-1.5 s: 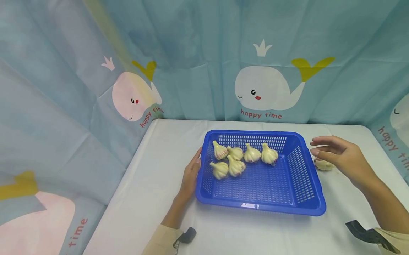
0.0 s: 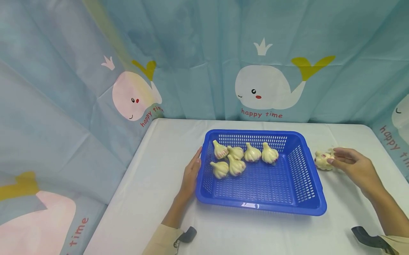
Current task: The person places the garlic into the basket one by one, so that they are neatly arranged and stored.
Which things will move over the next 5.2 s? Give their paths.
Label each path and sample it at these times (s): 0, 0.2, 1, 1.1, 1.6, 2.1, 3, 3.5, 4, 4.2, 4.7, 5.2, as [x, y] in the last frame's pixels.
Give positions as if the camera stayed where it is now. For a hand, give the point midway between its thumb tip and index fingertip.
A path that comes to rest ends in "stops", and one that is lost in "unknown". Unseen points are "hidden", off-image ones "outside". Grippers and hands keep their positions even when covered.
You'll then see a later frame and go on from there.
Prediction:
white garlic bulb: [324, 161] [324, 161] [324, 161] [324, 161] [325, 161] [325, 161] [330, 155] [330, 150] [330, 143] [330, 140] [328, 134] [321, 128]
right hand: [333, 154] [332, 154] [329, 153] [329, 154] [329, 156] [328, 157] [329, 154] [327, 149] [328, 141] [327, 139] [325, 134] [320, 127]

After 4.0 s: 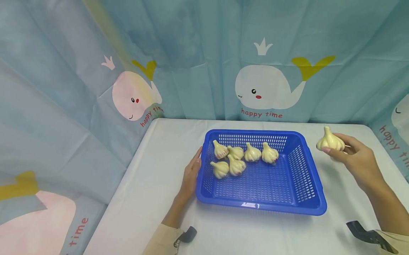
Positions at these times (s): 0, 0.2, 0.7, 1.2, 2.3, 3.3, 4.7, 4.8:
white garlic bulb: [330, 142] [330, 140] [328, 134] [321, 127] [306, 120] [291, 121] [268, 138] [266, 140]
right hand: [328, 141] [327, 139] [325, 133] [320, 127] [303, 120] [288, 119] [263, 137] [262, 139]

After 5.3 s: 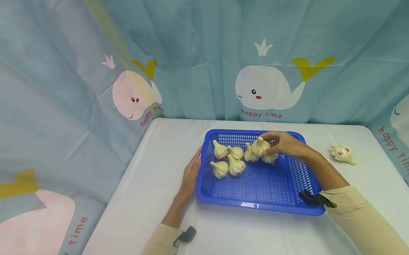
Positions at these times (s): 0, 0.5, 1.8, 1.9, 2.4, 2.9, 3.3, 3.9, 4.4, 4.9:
white garlic bulb: [261, 147] [258, 155] [253, 167] [253, 167] [254, 169] stops
right hand: [256, 148] [255, 155] [251, 166] [252, 167] [252, 170] [252, 170] [254, 165] [260, 152] [276, 138] [299, 135]

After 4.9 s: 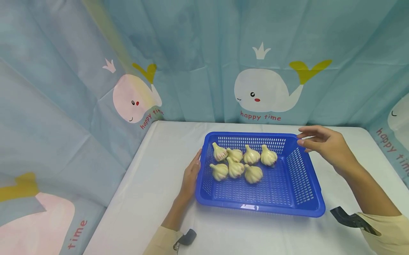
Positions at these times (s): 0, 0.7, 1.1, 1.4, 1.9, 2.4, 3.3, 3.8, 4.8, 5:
white garlic bulb with purple marks: [340, 154] [340, 154] [340, 154] [340, 154] [340, 154] [340, 153] [341, 152] [342, 149] [334, 146] [332, 147]
right hand: [298, 137] [321, 140] [335, 143] [341, 145] [343, 148] [344, 148] [344, 150] [344, 148] [335, 145] [332, 148]

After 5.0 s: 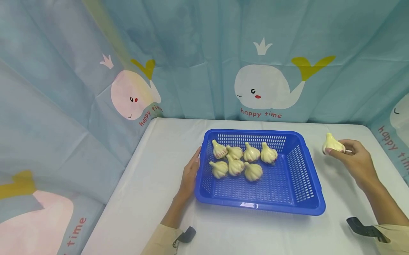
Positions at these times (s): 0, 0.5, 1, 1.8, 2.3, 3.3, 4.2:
white garlic bulb with purple marks: [334, 145] [333, 144] [331, 139] [329, 128] [319, 122] [297, 119] [281, 128]
right hand: [333, 146] [332, 144] [331, 138] [328, 128] [315, 122] [292, 119] [276, 127]

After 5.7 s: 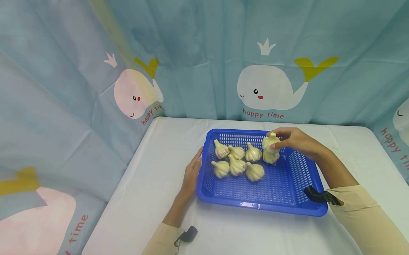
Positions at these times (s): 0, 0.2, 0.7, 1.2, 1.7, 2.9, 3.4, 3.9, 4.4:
white garlic bulb with purple marks: [271, 143] [270, 147] [271, 155] [272, 160] [273, 165] [271, 169] [271, 170] [273, 172] [275, 175]
right hand: [266, 143] [265, 145] [266, 153] [267, 158] [270, 165] [267, 170] [267, 171] [267, 170] [267, 167]

